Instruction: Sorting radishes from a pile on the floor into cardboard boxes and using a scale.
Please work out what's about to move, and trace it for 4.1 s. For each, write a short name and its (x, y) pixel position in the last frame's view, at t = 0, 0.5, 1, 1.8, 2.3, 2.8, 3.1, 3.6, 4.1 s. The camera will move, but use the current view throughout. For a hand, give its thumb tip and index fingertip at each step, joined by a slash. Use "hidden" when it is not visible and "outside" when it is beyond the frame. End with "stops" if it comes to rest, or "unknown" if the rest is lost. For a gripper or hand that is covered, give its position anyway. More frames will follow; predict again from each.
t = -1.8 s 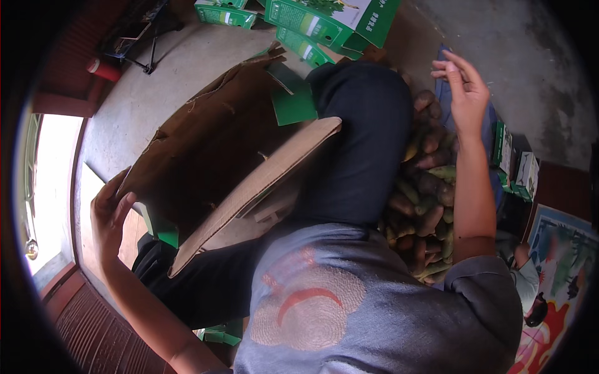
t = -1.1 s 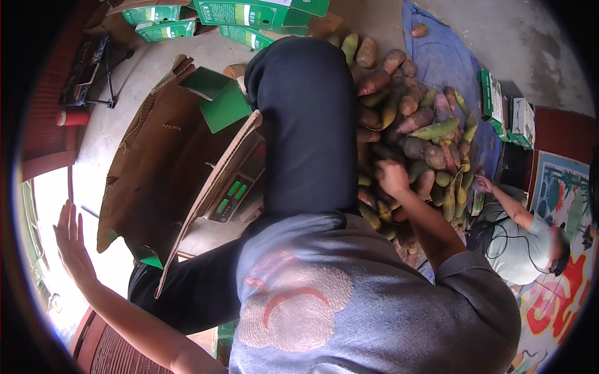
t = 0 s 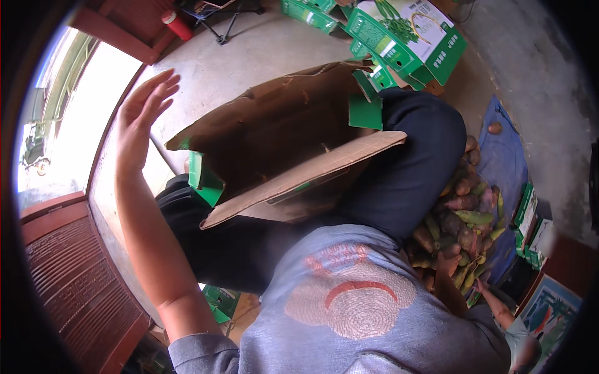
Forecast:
open green and brown cardboard box: (281, 140) (281, 140) (286, 150) (293, 159) (287, 142) (287, 142) (287, 142) (287, 142) (283, 148)
oblong brownish radish: (451, 252) (536, 150) (254, 152) hidden hidden hidden hidden hidden hidden
plump grey-brown radish: (466, 238) (466, 238) (466, 238) (466, 238) (466, 238) (468, 235) (467, 236) (503, 199) (286, 144)
left hand: (161, 85)/(172, 73) (213, 127)/(212, 97) (207, 125)/(210, 117) (209, 127)/(212, 116) (146, 101)/(160, 91) (117, 105)/(133, 97) (126, 118)/(135, 110) (145, 96)/(161, 88) (207, 128)/(210, 117)
right hand: (441, 253)/(460, 254) (531, 153)/(551, 138) (275, 159)/(255, 142) (258, 157)/(245, 149) (481, 195)/(484, 186) (466, 248)/(483, 228) (462, 249)/(477, 229) (495, 200)/(514, 193) (305, 168)/(258, 114)

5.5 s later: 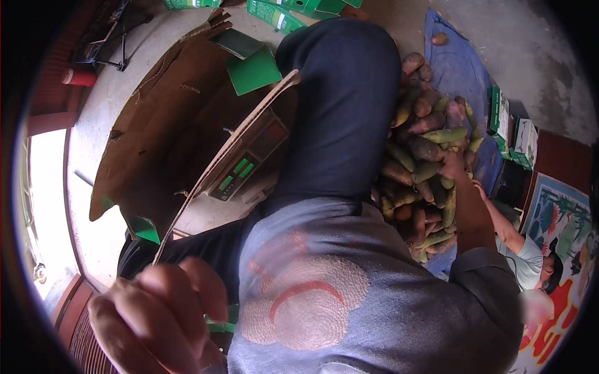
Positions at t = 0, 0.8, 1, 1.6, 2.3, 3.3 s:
open green and brown cardboard box: (192, 136) (192, 136) (192, 136) (192, 136) (194, 159) (181, 146)
green radish with yellow tip: hidden hidden (406, 120) outside hidden hidden
right hand: (438, 164)/(436, 153) (402, 165)/(400, 145) (398, 130)/(411, 109) unknown

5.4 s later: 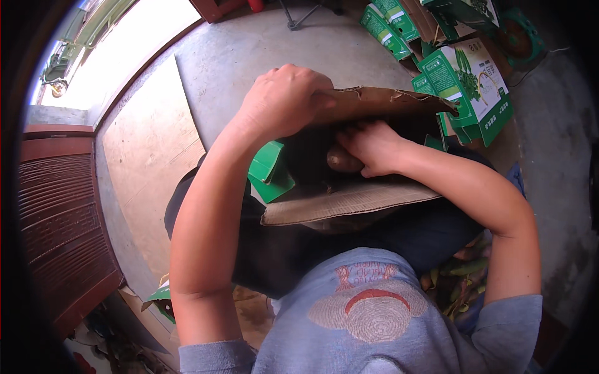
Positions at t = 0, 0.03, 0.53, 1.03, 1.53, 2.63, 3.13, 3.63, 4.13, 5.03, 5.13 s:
tapered green radish: hidden hidden hidden hidden hidden hidden hidden (460, 318) (562, 197) hidden hidden
left hand: (326, 101)/(319, 92) (327, 102)/(320, 93) (325, 107)/(319, 98) (329, 110)/(323, 103) (329, 106)/(327, 95) (206, 48)/(214, 46) (196, 45)/(209, 41) (213, 37)/(227, 33) (293, 78)/(295, 69) (297, 114)/(298, 105) (296, 118)/(299, 109)
right hand: (366, 168)/(344, 137) (365, 167)/(342, 139) (338, 152)/(351, 131) (348, 154)/(352, 136) (540, 204)/(545, 191) (452, 306)/(467, 311) (451, 306)/(457, 306) (480, 319)/(480, 322) (587, 241)/(585, 236) (436, 159)/(434, 138) (494, 164)/(499, 142)

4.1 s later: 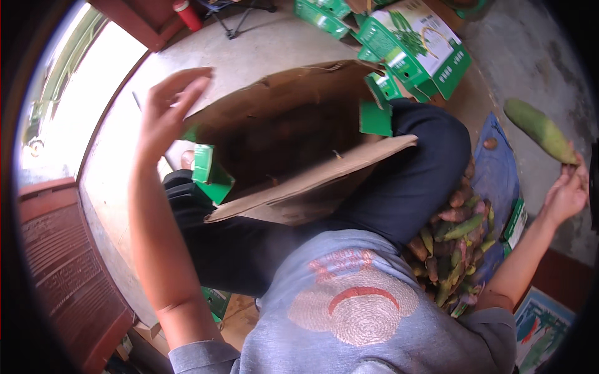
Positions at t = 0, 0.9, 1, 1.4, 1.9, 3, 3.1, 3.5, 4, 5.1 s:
open green and brown cardboard box: (290, 138) (293, 149) (294, 150) (294, 141) (294, 141) (294, 141) (294, 141) (294, 141) (299, 147) (295, 137)
curved green radish: hidden hidden hidden (453, 284) (453, 284) (489, 227) (512, 193) (436, 57) hidden hidden
left hand: (202, 82)/(209, 74) (216, 112)/(217, 105) (217, 116)/(219, 107) (196, 102)/(197, 93) (174, 79)/(183, 70) (174, 61)/(181, 55) (180, 64)/(188, 56) (226, 97)/(227, 86) (219, 107)/(220, 100) (155, 80)/(162, 67)
right hand: (582, 170)/(579, 165) (360, 115)/(352, 95) (429, 102)/(427, 77) (511, 164)/(515, 156) (465, 253)/(470, 249) (524, 237)/(517, 234) (544, 218)/(537, 211) unknown

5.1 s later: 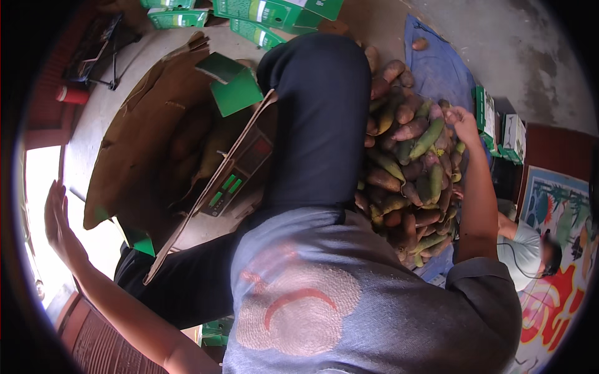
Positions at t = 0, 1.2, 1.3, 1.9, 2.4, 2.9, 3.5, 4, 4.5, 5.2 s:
open green and brown cardboard box: (178, 154) (178, 154) (178, 154) (182, 163) (179, 166) (177, 157) stops
stout green radish: hidden (462, 112) (470, 71) (136, 176) hidden hidden hidden hidden hidden hidden
dark green radish with long root: hidden hidden hidden hidden hidden hidden hidden (421, 190) (424, 180) outside
left hand: (54, 200)/(54, 182) (51, 187)/(56, 175) (58, 182)/(62, 169) (94, 186)/(93, 176) (93, 183)/(91, 173) (67, 185)/(71, 173) (58, 203)/(60, 186) (49, 207)/(54, 191) (51, 199)/(54, 186) (70, 187)/(73, 173)
right hand: (450, 110)/(449, 108) (460, 106)/(473, 106) (485, 74)/(492, 73) (157, 190)/(115, 157) (278, 23)/outside (447, 40)/(444, 28) (434, 56)/(432, 49) (424, 184)/(427, 172) (423, 182)/(438, 175) (487, 49)/(500, 15)

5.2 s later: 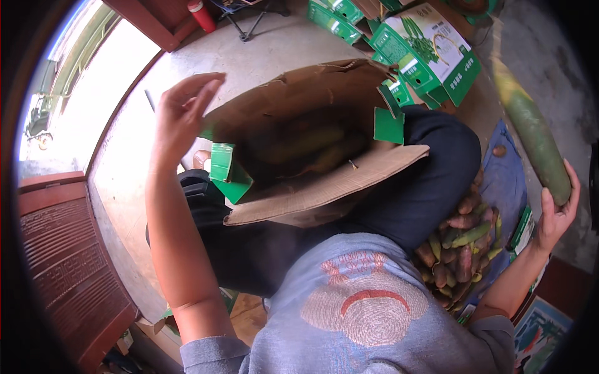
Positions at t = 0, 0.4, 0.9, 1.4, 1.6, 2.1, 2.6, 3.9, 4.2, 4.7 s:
open green and brown cardboard box: (307, 140) (309, 146) (308, 154) (311, 147) (311, 147) (311, 147) (305, 144) (102, 235) (141, 274) (174, 285)
dark green radish with long root: (535, 136) (366, 137) (340, 148) (322, 156) (322, 156) (322, 156) hidden hidden hidden hidden
left hand: (216, 84)/(222, 77) (239, 110)/(237, 101) (233, 110)/(235, 102) (204, 85)/(211, 80) (197, 84)/(205, 80) (197, 82)/(204, 79) (227, 104)/(227, 95) (77, 266)/(75, 259) (105, 291)/(107, 286) (141, 308)/(143, 305)
right hand: (550, 182)/(566, 163) (386, 154)/(374, 112) (391, 127)/(386, 93) (482, 141)/(477, 128) (487, 144)/(480, 132) (470, 145)/(463, 135) (397, 196)/(386, 177) (113, 236)/(114, 239) (159, 294)/(161, 294) (120, 298)/(114, 299)

